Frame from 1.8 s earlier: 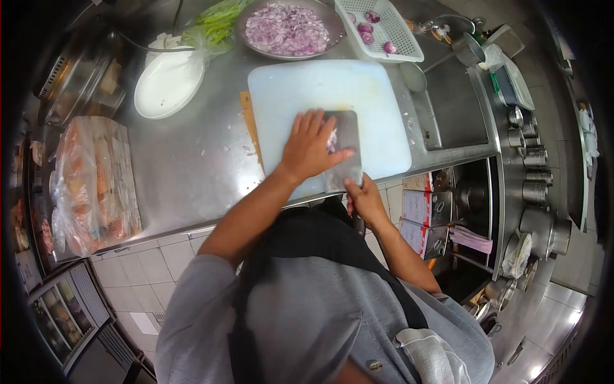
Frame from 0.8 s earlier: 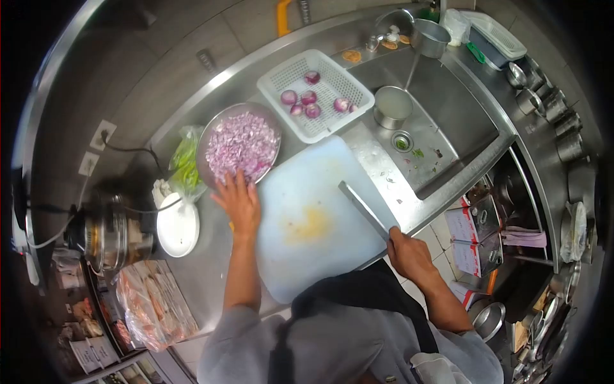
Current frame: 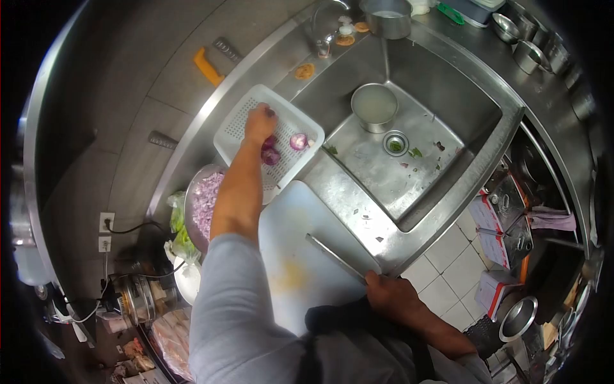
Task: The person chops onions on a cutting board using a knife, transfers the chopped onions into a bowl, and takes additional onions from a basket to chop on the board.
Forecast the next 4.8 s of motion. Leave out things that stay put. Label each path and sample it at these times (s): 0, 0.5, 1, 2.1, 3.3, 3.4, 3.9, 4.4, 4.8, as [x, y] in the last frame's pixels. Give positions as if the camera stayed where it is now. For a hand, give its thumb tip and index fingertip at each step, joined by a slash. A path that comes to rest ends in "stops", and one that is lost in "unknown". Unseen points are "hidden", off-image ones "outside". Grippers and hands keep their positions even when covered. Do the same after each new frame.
steel cleaver: [338, 259] [344, 258] [259, 314] [272, 300] [272, 313] [265, 319] [272, 315] [270, 323] [271, 320]
peeled red onion: [268, 112] [260, 291] [254, 301] [261, 293] [259, 302] stops
left hand: [274, 115]/[267, 104] [264, 300]/[251, 288] [255, 308]/[249, 303] [267, 300]/[258, 295] [253, 307]/[252, 306] stops
right hand: [373, 289]/[374, 283] [368, 289]/[374, 283] [286, 331]/[288, 327] [296, 307]/[291, 293] [300, 321]/[298, 314] [291, 327]/[290, 320] [300, 324]/[300, 318] [298, 332]/[296, 325] [299, 330]/[298, 323]

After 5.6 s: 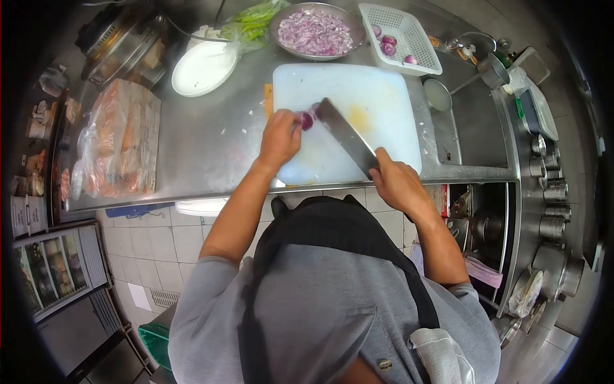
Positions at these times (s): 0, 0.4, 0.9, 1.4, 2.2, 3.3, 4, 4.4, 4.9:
steel cleaver: [347, 137] [357, 142] [351, 141] [337, 129] [333, 132] [325, 133] [322, 137] [318, 142] [338, 128]
left hand: [298, 126]/[299, 116] [304, 133]/[310, 116] [314, 135]/[310, 116] [312, 131]/[305, 121] [307, 129]/[308, 123] [303, 130]/[303, 126] [300, 133]/[298, 128] [297, 135]/[297, 131] [295, 129]/[299, 119]
right hand: [375, 171]/[381, 163] [379, 174]/[384, 167] [376, 176]/[381, 170] [366, 159]/[367, 154] [362, 161]/[363, 155] [348, 164]/[354, 156] [345, 166]/[350, 156] [343, 168]/[348, 159] [363, 162]/[368, 151]

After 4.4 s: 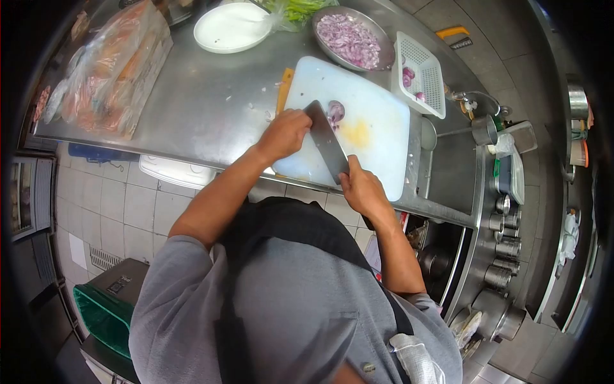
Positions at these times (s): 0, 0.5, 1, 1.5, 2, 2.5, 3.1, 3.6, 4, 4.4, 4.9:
steel cleaver: [327, 142] [353, 136] [339, 141] [335, 140] [346, 154] [322, 170] [367, 134] [344, 147] [345, 143] [340, 145] [340, 144]
peeled red onion: [312, 126] [321, 124] [321, 132] [318, 134] [344, 111] [347, 114] [356, 91] [317, 130] [326, 129] [323, 130] [315, 128]
left hand: [306, 129]/[309, 125] [309, 121]/[317, 113] [314, 132]/[318, 125] [313, 133]/[314, 128] [311, 123]/[306, 98] [345, 122]/[348, 105] [342, 97]/[351, 80] [305, 134]/[308, 121] [314, 126]/[315, 123] stops
right hand: [343, 174]/[350, 167] [366, 174]/[372, 166] [355, 176]/[360, 170] [352, 177]/[356, 172] [374, 191]/[371, 173] [358, 204]/[348, 189] [380, 174]/[378, 160] [361, 182]/[366, 177] [372, 184]/[370, 175] [366, 184]/[364, 176] [366, 187]/[368, 177]

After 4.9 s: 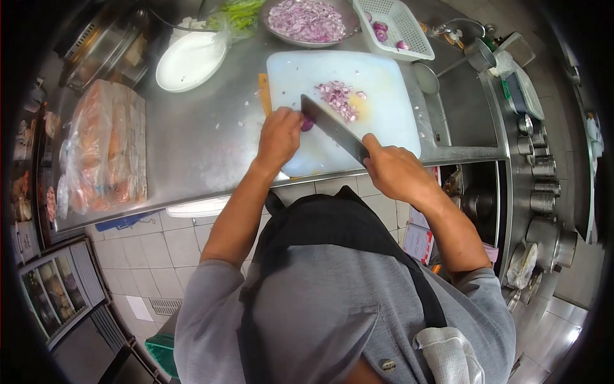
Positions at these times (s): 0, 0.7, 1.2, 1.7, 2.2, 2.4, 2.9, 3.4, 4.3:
steel cleaver: [335, 130] [333, 134] [332, 141] [353, 138] [340, 130] [339, 128] [333, 131] [328, 135] [344, 121]
peeled red onion: [305, 123] [304, 123] [304, 122] [314, 121] [318, 122] [318, 123] [312, 127] [306, 129] [311, 127]
right hand: [376, 162]/[375, 152] [366, 167]/[370, 156] [363, 171]/[366, 161] [380, 171]/[384, 163] [377, 159]/[372, 150] [380, 160]/[375, 149] [368, 156]/[368, 146] [359, 158]/[362, 149] [375, 156]/[379, 146]

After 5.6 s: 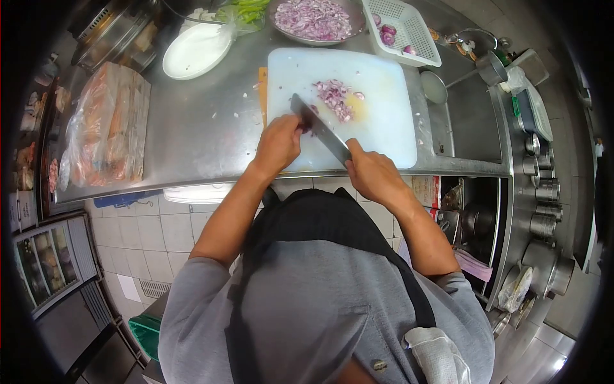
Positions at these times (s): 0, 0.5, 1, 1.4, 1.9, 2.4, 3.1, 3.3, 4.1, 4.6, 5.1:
steel cleaver: [322, 131] [317, 136] [343, 137] [343, 125] [324, 102] [348, 115] [394, 129] [398, 131] [315, 105] [369, 42] [394, 102]
peeled red onion: [306, 121] [306, 120] [311, 110] [340, 96] [306, 113] [321, 114] [318, 113] [318, 113] [310, 85] [320, 13] hidden
left hand: [300, 129]/[300, 124] [299, 133]/[299, 129] [305, 125]/[286, 94] [308, 97]/[276, 67] [316, 127]/[287, 80] [322, 134]/[312, 80] [295, 82]/[303, 62] [306, 83]/[298, 65] [325, 86]/[305, 68] [333, 8]/outside [337, 28]/[334, 9]
right hand: [351, 163]/[356, 154] [345, 168]/[348, 160] [385, 161]/[377, 149] [388, 148]/[380, 136] [362, 132]/[353, 121] [380, 147]/[376, 133] [404, 152]/[405, 156] [400, 151]/[399, 154] [312, 130]/[313, 133] [376, 68]/[376, 70] [411, 141]/[414, 139]

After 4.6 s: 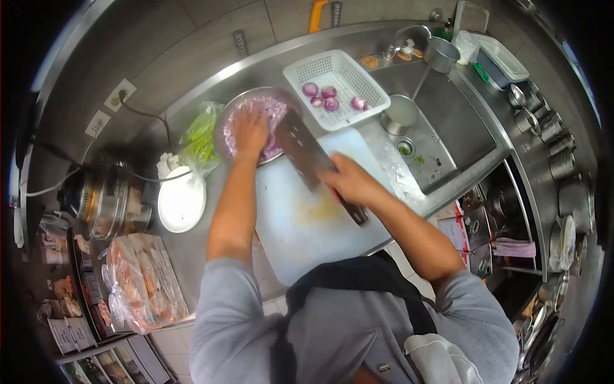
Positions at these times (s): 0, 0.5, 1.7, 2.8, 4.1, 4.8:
steel cleaver: [305, 151] [360, 182] [337, 201] [294, 227] [302, 244] [297, 247]
peeled red onion: [310, 89] [310, 89] [273, 227] [279, 228] [280, 237] [275, 238]
left hand: [265, 114]/[257, 102] [277, 139]/[264, 121] [276, 242]/[267, 224] [283, 233]/[274, 225] [276, 236]/[275, 235] [274, 241]/[274, 239]
right hand: [323, 177]/[325, 174] [390, 213]/[392, 208] [359, 240]/[368, 235] [326, 242]/[325, 234] [340, 261]/[335, 253] [333, 266]/[331, 258]

